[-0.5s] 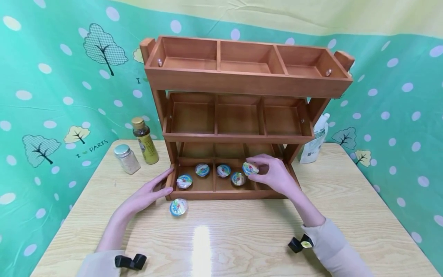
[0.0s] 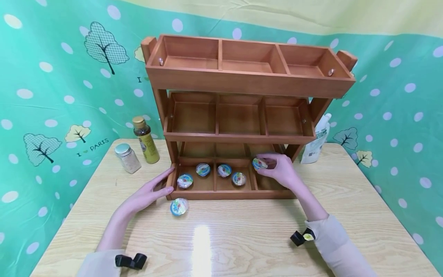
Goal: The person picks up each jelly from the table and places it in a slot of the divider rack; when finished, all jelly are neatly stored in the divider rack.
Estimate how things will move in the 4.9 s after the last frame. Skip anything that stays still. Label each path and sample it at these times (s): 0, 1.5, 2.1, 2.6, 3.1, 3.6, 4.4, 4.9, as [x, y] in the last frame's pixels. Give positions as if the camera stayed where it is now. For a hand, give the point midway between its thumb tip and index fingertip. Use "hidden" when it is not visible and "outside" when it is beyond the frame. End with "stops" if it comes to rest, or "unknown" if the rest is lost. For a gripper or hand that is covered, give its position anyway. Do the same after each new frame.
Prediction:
right hand: [255, 165] [257, 170] [258, 166] [229, 166] [192, 193] [178, 205] [170, 212] [170, 213]

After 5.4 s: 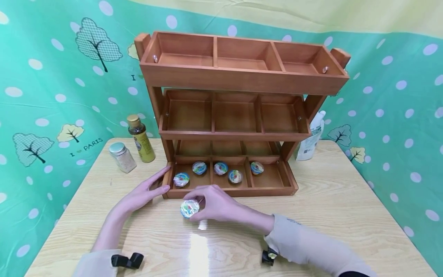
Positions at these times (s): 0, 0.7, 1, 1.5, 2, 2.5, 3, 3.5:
small jelly cup with blue lid: [190, 208] [236, 193] [257, 181] [273, 171] [274, 174] [271, 177] stops
right hand: [183, 212] [231, 197] [254, 185] [270, 173] [270, 176] [269, 179] [269, 180] [270, 176]

